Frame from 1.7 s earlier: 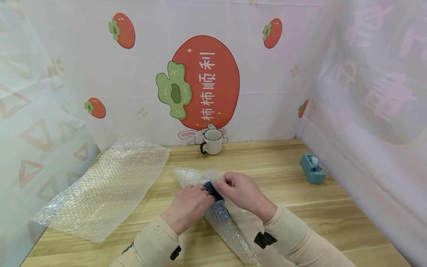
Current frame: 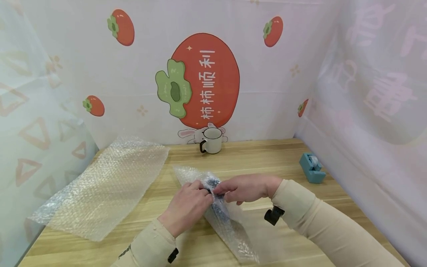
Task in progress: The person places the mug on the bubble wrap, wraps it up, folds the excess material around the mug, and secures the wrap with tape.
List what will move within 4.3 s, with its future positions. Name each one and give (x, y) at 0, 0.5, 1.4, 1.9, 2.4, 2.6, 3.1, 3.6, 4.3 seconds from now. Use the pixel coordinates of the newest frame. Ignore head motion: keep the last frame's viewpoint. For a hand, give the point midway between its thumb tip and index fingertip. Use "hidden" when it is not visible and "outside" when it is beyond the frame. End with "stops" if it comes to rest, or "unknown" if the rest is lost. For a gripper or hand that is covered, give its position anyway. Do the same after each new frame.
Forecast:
right hand: (216, 197) (212, 193) (215, 193) (217, 193) (216, 194) (216, 194) (215, 193) (216, 192) (228, 220)

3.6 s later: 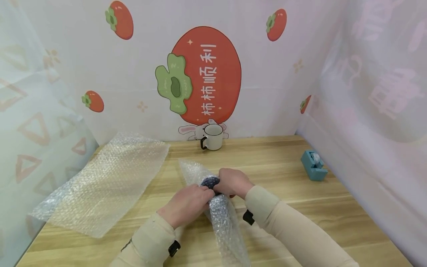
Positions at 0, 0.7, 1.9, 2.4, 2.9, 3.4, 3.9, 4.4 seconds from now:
bubble wrap sheet: (219, 208) (216, 210) (217, 208) (214, 200) (215, 201) (217, 207) (216, 206) (215, 200)
right hand: (216, 190) (229, 218) (223, 262) (226, 224) (226, 226) (224, 251) (235, 239) (233, 218)

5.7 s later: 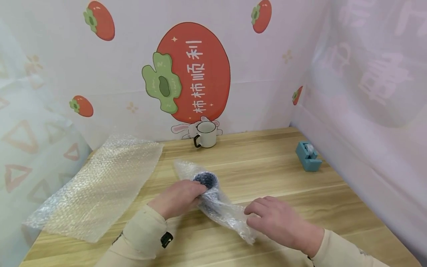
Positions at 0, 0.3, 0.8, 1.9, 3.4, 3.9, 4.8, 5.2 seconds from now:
bubble wrap sheet: (213, 202) (212, 200) (211, 199) (209, 201) (207, 188) (205, 187) (211, 193) (211, 193)
right hand: (252, 220) (249, 213) (224, 198) (216, 198) (212, 193) (213, 189) (227, 180) (222, 173)

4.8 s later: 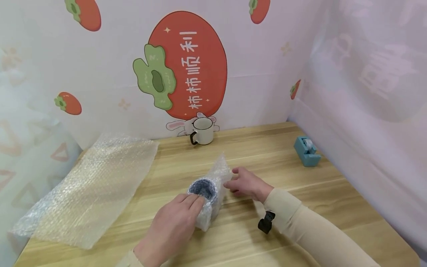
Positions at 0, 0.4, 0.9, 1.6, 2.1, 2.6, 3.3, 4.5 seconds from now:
bubble wrap sheet: (210, 194) (210, 194) (209, 194) (209, 194) (209, 195) (210, 195) (207, 197) (198, 203)
right hand: (225, 179) (221, 171) (213, 166) (217, 176) (210, 178) (209, 172) (207, 169) (193, 184)

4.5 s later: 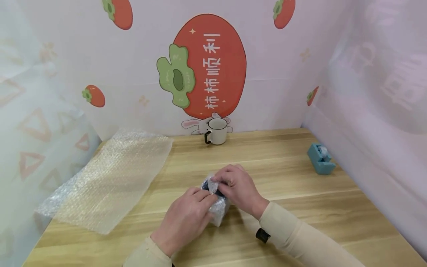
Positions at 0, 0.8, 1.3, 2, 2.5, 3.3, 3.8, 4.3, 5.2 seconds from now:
dark blue mug: (214, 197) (214, 196) (215, 196) (225, 193) (225, 193) (221, 193) stops
bubble wrap sheet: (216, 202) (215, 200) (215, 200) (225, 197) (225, 196) (222, 196) stops
left hand: (212, 208) (211, 200) (214, 205) (222, 203) (223, 202) (220, 206) stops
right hand: (211, 183) (215, 189) (218, 187) (256, 174) (314, 161) (328, 162) (326, 165) (322, 167) (327, 163)

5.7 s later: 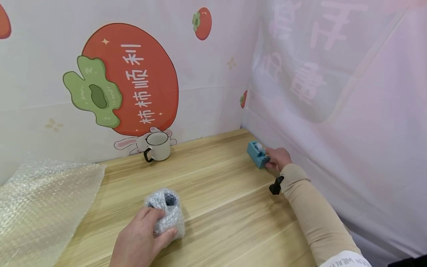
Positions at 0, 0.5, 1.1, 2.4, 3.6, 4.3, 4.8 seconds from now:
strip of clear tape: hidden hidden hidden (267, 156) (265, 160) (243, 149) (190, 174)
right hand: (266, 156) (268, 154) (269, 155) (269, 163) (267, 161) (241, 152) (190, 181)

